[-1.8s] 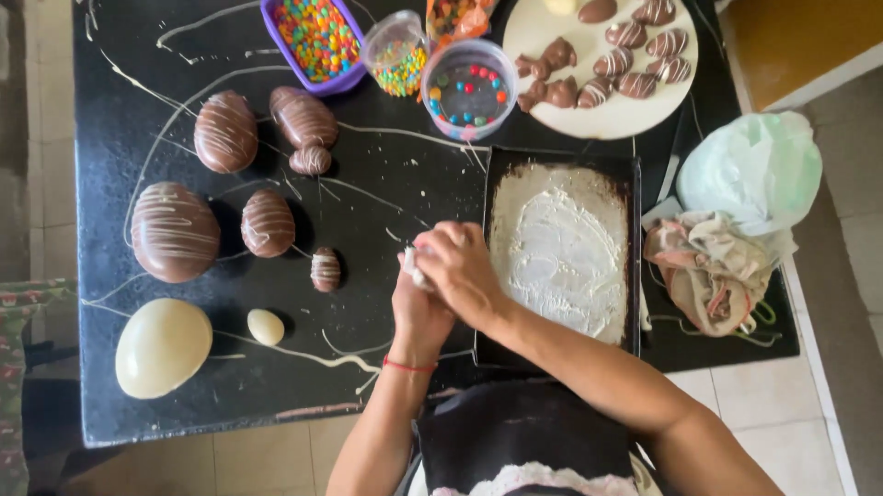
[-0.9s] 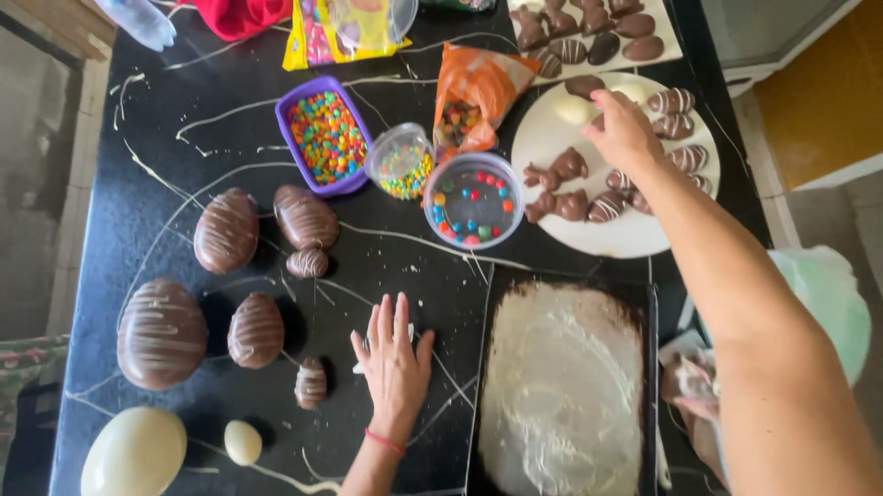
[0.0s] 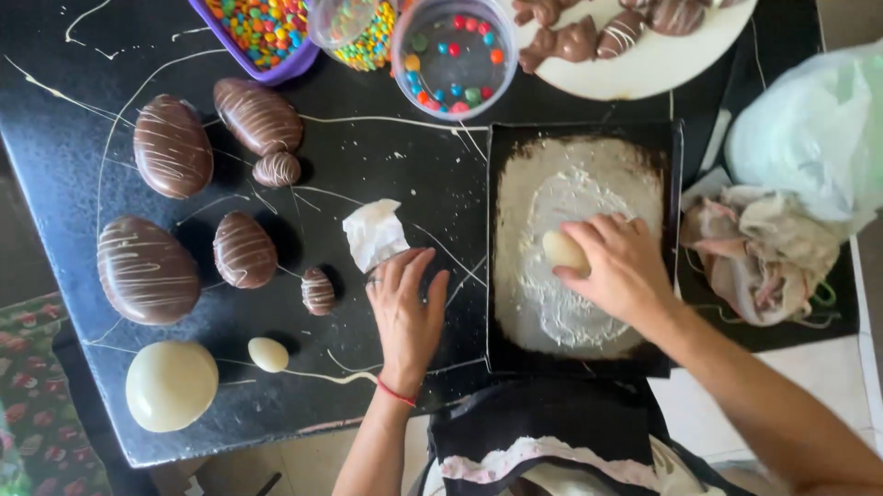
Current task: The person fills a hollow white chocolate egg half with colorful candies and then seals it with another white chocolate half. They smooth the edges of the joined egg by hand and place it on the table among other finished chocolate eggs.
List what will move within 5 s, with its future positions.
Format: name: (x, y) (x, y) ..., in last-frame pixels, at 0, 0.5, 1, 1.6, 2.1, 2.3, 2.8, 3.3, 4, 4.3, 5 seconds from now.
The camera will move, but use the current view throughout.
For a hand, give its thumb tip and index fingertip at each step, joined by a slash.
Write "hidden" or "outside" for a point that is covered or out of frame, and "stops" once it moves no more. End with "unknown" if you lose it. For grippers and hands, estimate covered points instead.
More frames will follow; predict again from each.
small white chocolate egg half: (564, 251) (568, 277) (571, 293) (574, 266) (576, 275) (575, 278) (574, 286) (582, 303) (584, 265) (584, 266) (589, 274)
small white chocolate egg half: outside outside outside outside (536, 11) (446, 215) stops
left hand: (450, 274)/(437, 253) (575, 294)/(570, 263) (565, 309)/(573, 279) (576, 288)/(573, 259) (572, 294)/(579, 270) (580, 296)/(583, 284) (578, 305)/(579, 284) (562, 310)/(580, 297) (568, 277)/(577, 255) (570, 281)/(578, 258) (576, 283)/(578, 260)
right hand: (560, 266)/(563, 225) (632, 255)/(652, 226) outside outside (534, 97)/(509, 63) (469, 209)/(440, 197) (508, 240)/(486, 211) (645, 364)/(660, 367) (670, 357)/(684, 342) (672, 355)/(691, 341) (760, 266)/(778, 275)

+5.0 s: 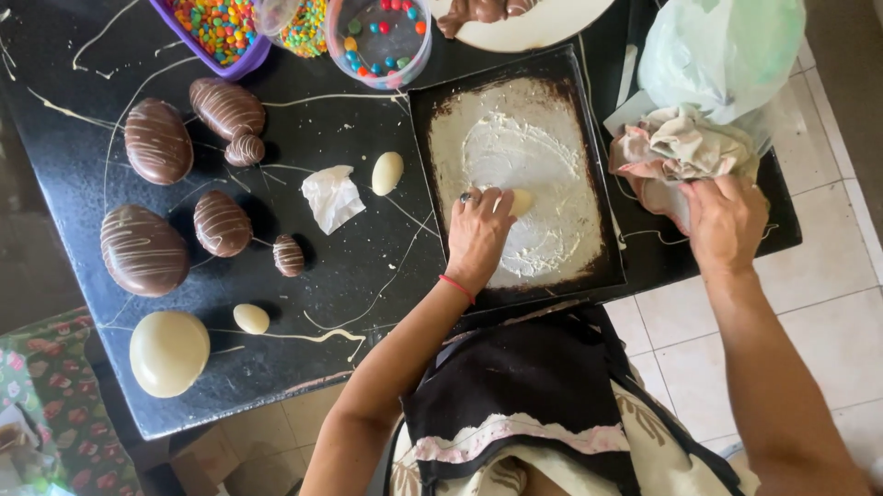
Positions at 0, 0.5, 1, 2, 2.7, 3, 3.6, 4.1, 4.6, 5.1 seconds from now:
small white chocolate egg half: (517, 203) (517, 202) (519, 202) (473, 239) (281, 101) (270, 70) (268, 77) (282, 73) (296, 52) (297, 46)
pinch of colorful candies: hidden hidden hidden hidden (238, 13) (214, 44) (268, 79) (284, 75) (297, 56) (298, 49)
pinch of tiny candy beads: hidden hidden hidden hidden hidden hidden hidden hidden (268, 45) (297, 43)
left hand: (511, 216)/(506, 192) (511, 218)/(507, 193) (512, 218)/(509, 198) (465, 255)/(471, 232) (275, 116)/(286, 103) (260, 84)/(275, 71) (263, 91)/(273, 82) (277, 89)/(289, 78) (287, 67)/(301, 53) (287, 61)/(301, 48)
right hand: (678, 178)/(693, 182) (685, 218)/(688, 217) (680, 220)/(687, 217) (272, 48)/(255, 41) (243, 29)/(239, 24) (220, 56)/(220, 55) (276, 32)/(284, 41) (324, 35)/(318, 24) (264, 44)/(266, 43) (253, 26)/(252, 38)

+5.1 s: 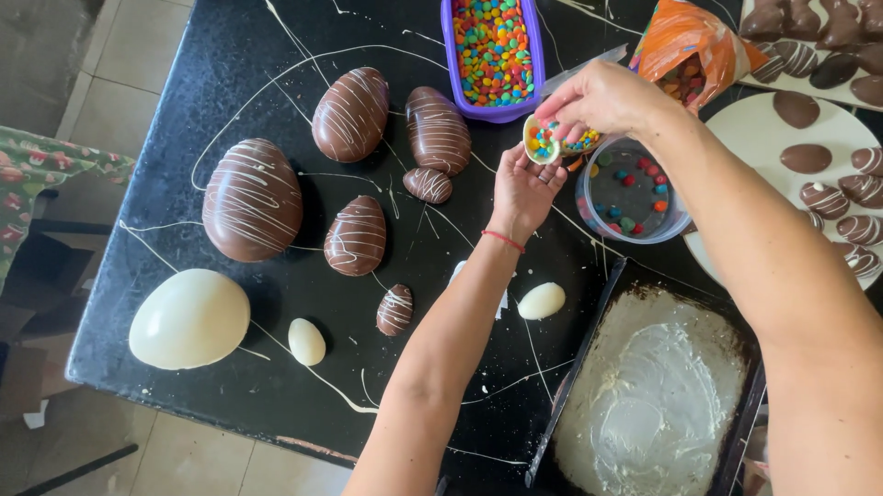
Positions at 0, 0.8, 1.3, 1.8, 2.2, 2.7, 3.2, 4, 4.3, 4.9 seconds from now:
small white chocolate egg half: (542, 139) (522, 206) (553, 219) (559, 238) (566, 243) (595, 294) (548, 355) (572, 371) (520, 403) (473, 469)
small white chocolate egg half: (541, 300) (541, 300) (541, 300) (541, 300) (541, 300) (541, 300) (541, 300) (541, 300) (569, 319) (629, 358)
pinch of colorful candies: (541, 142) (520, 208) (552, 222) (557, 243) (564, 247) (593, 296) (547, 358) (572, 374) (522, 406) (473, 472)
pinch of tiny candy beads: (545, 138) (526, 205) (556, 222) (565, 239) (569, 250) (598, 301) (552, 364) (579, 378) (529, 408) (481, 476)
round green candy: hidden hidden (567, 212) (553, 236) (560, 241) (586, 294) (542, 354) (565, 370) (513, 404) (464, 471)
round red candy: hidden hidden hidden (617, 174) (593, 232) (597, 277) (552, 337) (568, 354) (519, 383) (472, 448)
left hand: (524, 144)/(542, 142) (502, 206)/(530, 204) (534, 220)/(560, 226) (539, 234)/(564, 238) (549, 242)/(571, 245) (574, 292)/(596, 293) (533, 357)/(557, 346) (555, 363)/(580, 357) (497, 405)/(535, 384) (452, 467)/(492, 449)
right hand: (554, 121)/(539, 124) (600, 167)/(607, 162) (572, 214)/(576, 203) (621, 184)/(621, 171) (591, 237)/(593, 195) (685, 347)/(687, 339) outside/(876, 334) (768, 168)/(779, 180) (545, 314)/(552, 319) (622, 384)/(628, 349)

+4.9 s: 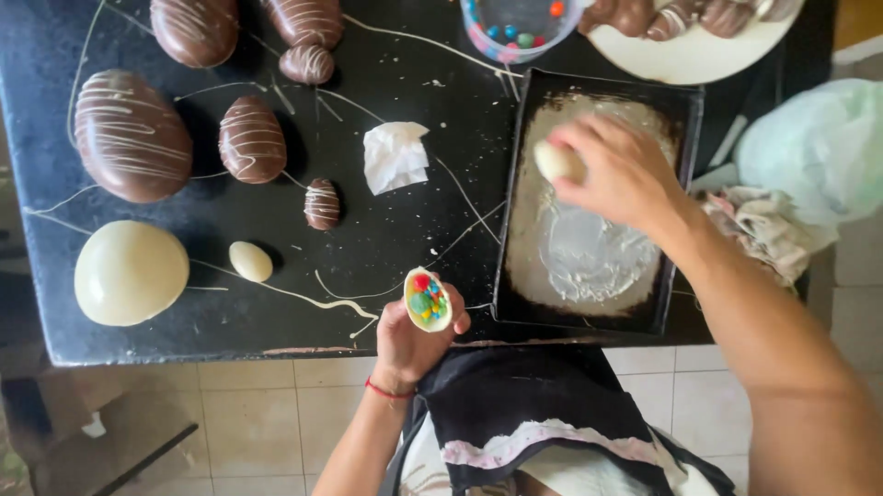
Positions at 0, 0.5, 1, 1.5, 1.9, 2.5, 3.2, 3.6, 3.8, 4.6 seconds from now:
small white chocolate egg half: (428, 299) (460, 250) (452, 224) (433, 236) (443, 226) (450, 238) (453, 240) (455, 241) (456, 244) (465, 253)
small white chocolate egg half: (557, 161) (569, 254) (574, 229) (549, 229) (567, 236) (568, 243) (564, 249) (565, 254) (565, 248) (567, 240)
pinch of colorful candies: (428, 302) (461, 253) (452, 227) (435, 239) (443, 229) (450, 240) (453, 243) (455, 244) (456, 246) (465, 255)
pinch of tiny candy beads: (436, 303) (468, 256) (459, 230) (442, 240) (452, 229) (458, 242) (461, 245) (463, 245) (464, 249) (473, 255)
round green candy: (419, 303) (454, 252) (445, 228) (426, 239) (438, 229) (444, 240) (446, 243) (448, 245) (449, 246) (460, 256)
round red candy: (422, 282) (459, 233) (449, 209) (429, 220) (441, 208) (448, 220) (450, 223) (453, 225) (453, 227) (459, 237)
left hand: (407, 303)/(442, 278) (441, 253)/(474, 250) (430, 229)/(454, 223) (413, 238)/(438, 229) (422, 230)/(447, 222) (432, 240)/(454, 229) (434, 244)/(456, 233) (435, 244)/(458, 232) (436, 245)/(459, 233) (448, 258)/(468, 233)
right hand: (555, 188)/(551, 151) (574, 263)/(565, 246) (580, 244)/(573, 222) (556, 240)/(545, 224) (576, 251)/(580, 233) (573, 259)/(581, 243) (575, 261)/(571, 246) (577, 265)/(574, 250) (576, 259)/(575, 244) (569, 260)/(580, 237)

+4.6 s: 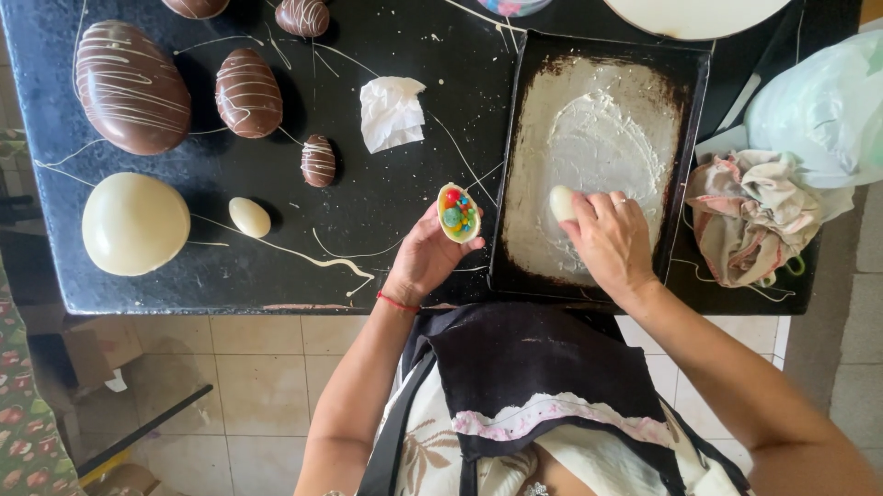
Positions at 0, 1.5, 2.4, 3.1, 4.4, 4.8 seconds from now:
small white chocolate egg half: (458, 214) (478, 212) (495, 217) (498, 220) (512, 225) (513, 226)
small white chocolate egg half: (564, 205) (555, 215) (484, 219) (490, 222) (502, 228) (503, 231)
pinch of colorful candies: (458, 216) (478, 214) hidden hidden hidden hidden
pinch of tiny candy beads: (466, 216) (487, 215) hidden hidden hidden hidden
round green candy: (453, 216) (473, 216) hidden hidden hidden hidden
round red candy: (453, 197) (471, 197) hidden hidden hidden hidden
left hand: (441, 218)/(462, 194) (461, 224)/(477, 197) (482, 228)/(495, 196) (478, 225)/(497, 199) (490, 227)/(511, 207) (492, 226)/(513, 209)
right hand: (566, 226)/(578, 202) (554, 234)/(565, 206) (483, 238)/(490, 200) (487, 270)/(463, 194) (493, 266)/(475, 185) (491, 272)/(474, 190)

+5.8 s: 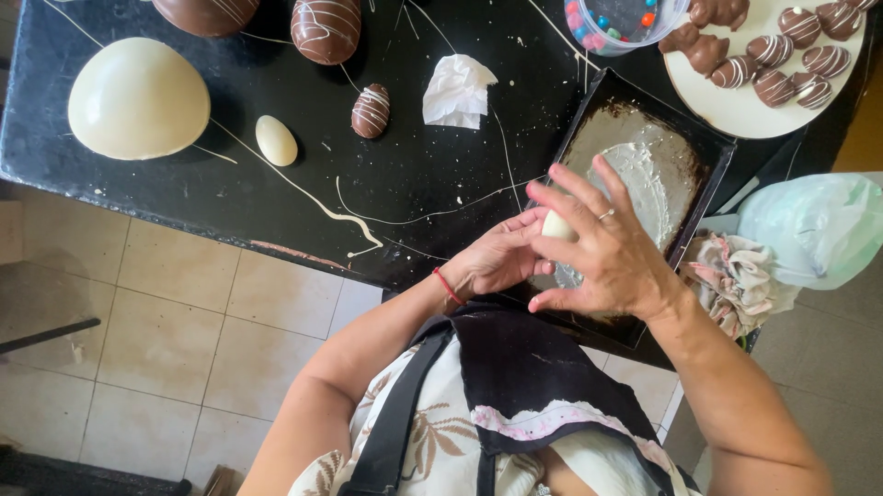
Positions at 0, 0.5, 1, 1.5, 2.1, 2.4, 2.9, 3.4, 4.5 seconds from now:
small white chocolate egg half: (557, 231) (560, 242) (559, 226) (551, 205) (546, 183) (549, 188) (569, 228) (548, 231) (426, 241)
small white chocolate egg half: (559, 227) (563, 239) (561, 225) (552, 204) (546, 182) (550, 185) (577, 228) (553, 232) (427, 240)
left hand: (543, 222)/(563, 214) (541, 233)/(563, 223) (540, 230)/(568, 201) (535, 216)/(552, 174) (534, 203)/(534, 159) (534, 203)/(541, 162) (550, 237)/(570, 201) (529, 234)/(560, 204) (423, 246)/(424, 206)
right hand: (521, 318)/(537, 249) (558, 278)/(560, 204) (572, 277)/(576, 197) (573, 265)/(600, 210) (562, 274)/(586, 213) (564, 296)/(633, 218) (550, 232)/(597, 167) (543, 238)/(615, 134) (518, 303)/(546, 160)

